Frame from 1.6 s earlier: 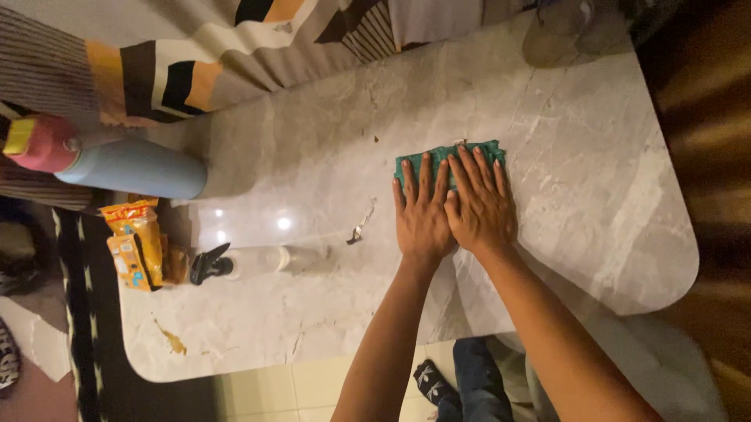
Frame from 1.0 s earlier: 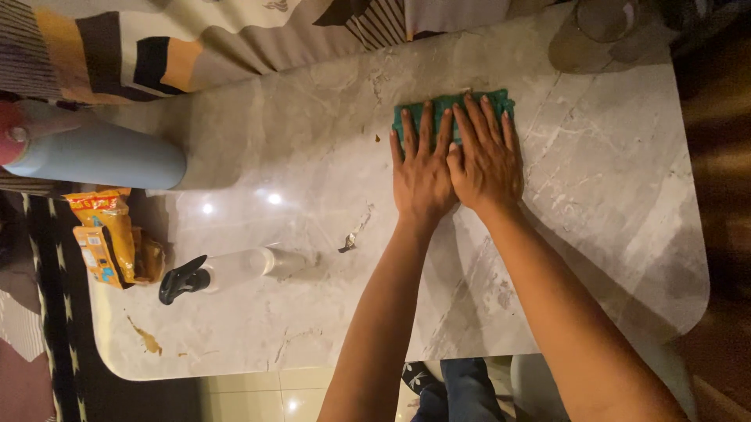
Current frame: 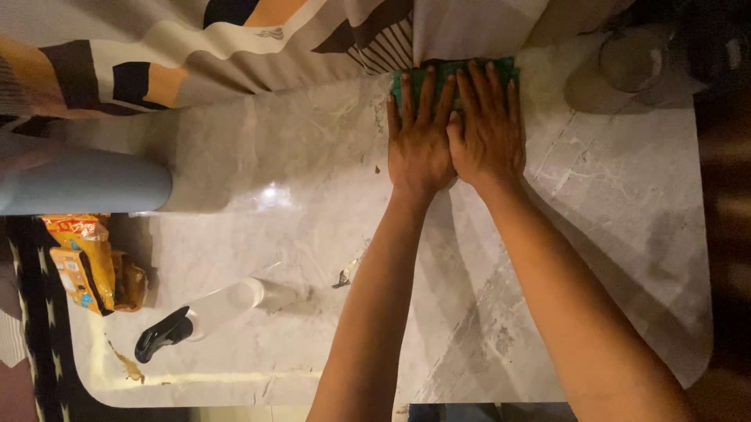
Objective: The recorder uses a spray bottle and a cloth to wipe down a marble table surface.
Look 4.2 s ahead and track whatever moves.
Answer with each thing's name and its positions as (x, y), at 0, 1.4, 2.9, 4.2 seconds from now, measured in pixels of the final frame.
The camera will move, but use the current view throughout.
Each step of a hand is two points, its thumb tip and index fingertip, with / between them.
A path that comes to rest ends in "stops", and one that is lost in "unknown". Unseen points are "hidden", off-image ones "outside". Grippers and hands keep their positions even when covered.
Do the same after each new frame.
teal cleaning cloth: (454, 83) (427, 185) (408, 81) (450, 90)
left hand: (464, 125)/(447, 72) (428, 216)/(420, 176) (415, 114)/(396, 69) (442, 124)/(433, 79)
right hand: (454, 115)/(465, 68) (427, 214)/(436, 170) (412, 111)/(415, 66) (442, 124)/(462, 77)

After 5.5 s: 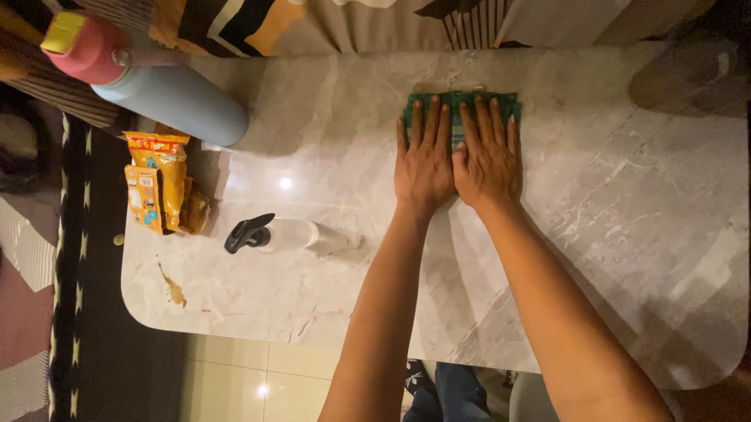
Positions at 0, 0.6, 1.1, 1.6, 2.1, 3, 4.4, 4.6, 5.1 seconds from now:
teal cleaning cloth: (462, 116) (450, 154) (444, 188) (437, 223) (439, 263) (436, 304) (528, 304) (537, 295) (538, 283)
left hand: (465, 146)/(443, 104) (451, 181)/(438, 141) (445, 215)/(436, 177) (438, 253)/(426, 211) (438, 293)/(426, 252) (443, 337)/(415, 300) (522, 336)/(510, 290) (528, 329)/(521, 277) (529, 311)/(534, 268)
right hand: (463, 146)/(469, 103) (451, 181)/(456, 139) (445, 213)/(451, 172) (438, 253)/(442, 210) (439, 292)/(445, 249) (442, 339)/(438, 294) (522, 331)/(540, 291) (524, 318)/(550, 279) (527, 309)/(551, 269)

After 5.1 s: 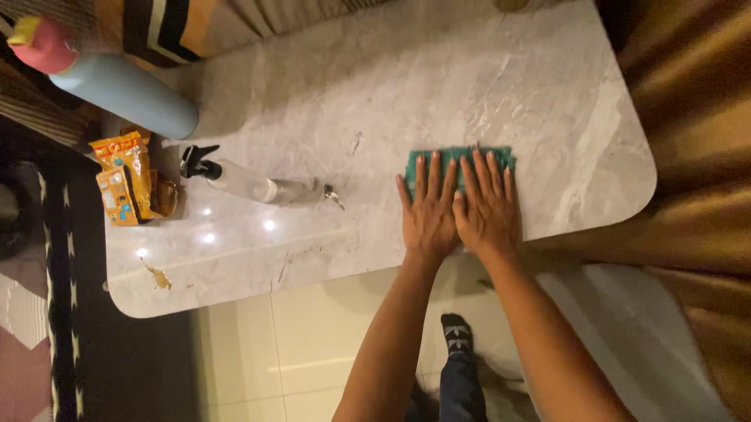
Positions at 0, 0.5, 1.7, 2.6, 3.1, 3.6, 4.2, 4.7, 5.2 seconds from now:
teal cleaning cloth: (460, 170) (460, 169) (459, 109) (468, 137) (464, 139) (461, 95) (458, 65) (460, 65) (458, 102)
left hand: (460, 195)/(453, 159) (465, 197)/(452, 157) (461, 133)/(443, 100) (473, 163)/(457, 127) (470, 166)/(451, 130) (467, 118)/(448, 88) (466, 85)/(446, 57) (465, 88)/(448, 59) (460, 125)/(445, 98)
right hand: (458, 194)/(467, 156) (457, 191)/(466, 154) (460, 132)/(461, 96) (472, 163)/(475, 124) (466, 163)/(468, 125) (464, 116)/(465, 81) (461, 86)/(462, 53) (461, 89)/(464, 53) (459, 126)/(462, 91)

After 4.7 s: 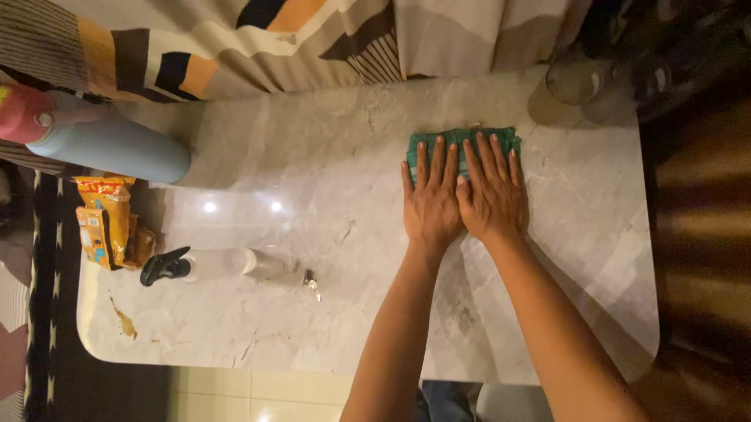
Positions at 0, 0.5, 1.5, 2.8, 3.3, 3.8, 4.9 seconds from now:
teal cleaning cloth: (464, 152) (454, 195) (456, 146) (448, 79) (455, 78) (438, 79) (371, 87)
left hand: (465, 180)/(452, 143) (452, 222)/(442, 187) (458, 172)/(443, 136) (447, 107)/(437, 70) (442, 102)/(447, 65) (422, 101)/(430, 64) (385, 113)/(355, 90)
right hand: (461, 179)/(471, 139) (452, 220)/(462, 182) (455, 172)/(462, 132) (445, 101)/(458, 67) (440, 99)/(465, 66) (420, 101)/(448, 67) (377, 114)/(370, 79)

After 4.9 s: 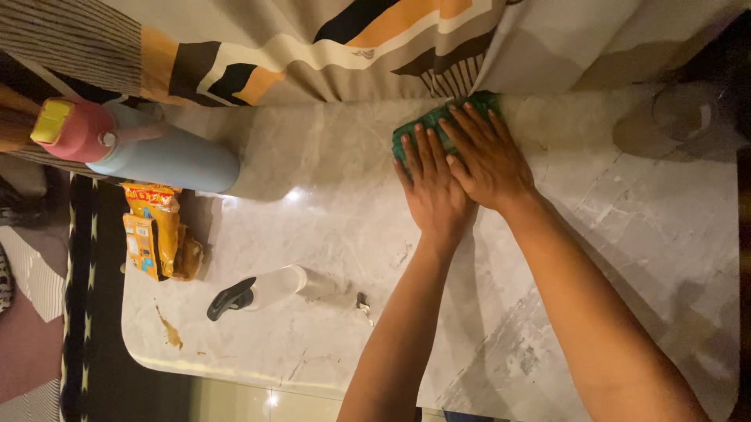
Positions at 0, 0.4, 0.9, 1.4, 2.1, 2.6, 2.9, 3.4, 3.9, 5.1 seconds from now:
teal cleaning cloth: (448, 129) (449, 142) (467, 142) (517, 140) (532, 155) (523, 158) (500, 150) (463, 144) (439, 157) (445, 182)
left hand: (462, 162)/(430, 130) (474, 174)/(432, 144) (487, 171)/(447, 141) (523, 173)/(498, 131) (526, 176)/(517, 139) (510, 175)/(512, 138) (487, 169)/(488, 133) (456, 165)/(448, 132) (436, 181)/(422, 150) (454, 204)/(423, 181)
right hand: (450, 159)/(448, 118) (457, 169)/(444, 133) (476, 167)/(465, 130) (519, 166)/(525, 127) (530, 180)/(544, 146) (512, 179)/(537, 148) (489, 172)/(510, 140) (460, 167)/(469, 135) (441, 183)/(440, 149) (457, 206)/(443, 176)

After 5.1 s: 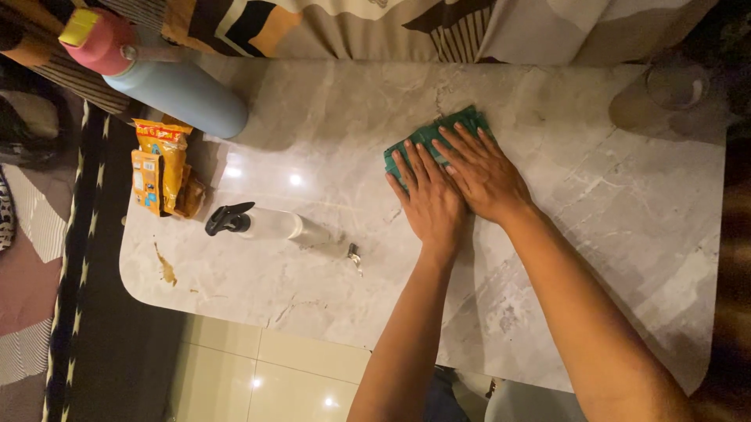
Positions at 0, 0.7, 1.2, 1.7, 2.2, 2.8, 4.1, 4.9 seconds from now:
teal cleaning cloth: (439, 144) (475, 144) (509, 150) (536, 164) (546, 178) (529, 186) (462, 191) (417, 190)
left hand: (446, 167)/(418, 144) (479, 169)/(452, 142) (507, 175)/(488, 141) (528, 187)/(520, 150) (530, 198)/(534, 159) (511, 206)/(516, 166) (448, 210)/(452, 173) (409, 211)/(401, 176)
right hand: (449, 168)/(437, 138) (483, 171)/(475, 138) (511, 178)/(512, 142) (532, 191)/(544, 157) (533, 200)/(555, 170) (513, 208)/(539, 177) (450, 212)/(472, 183) (414, 214)/(419, 180)

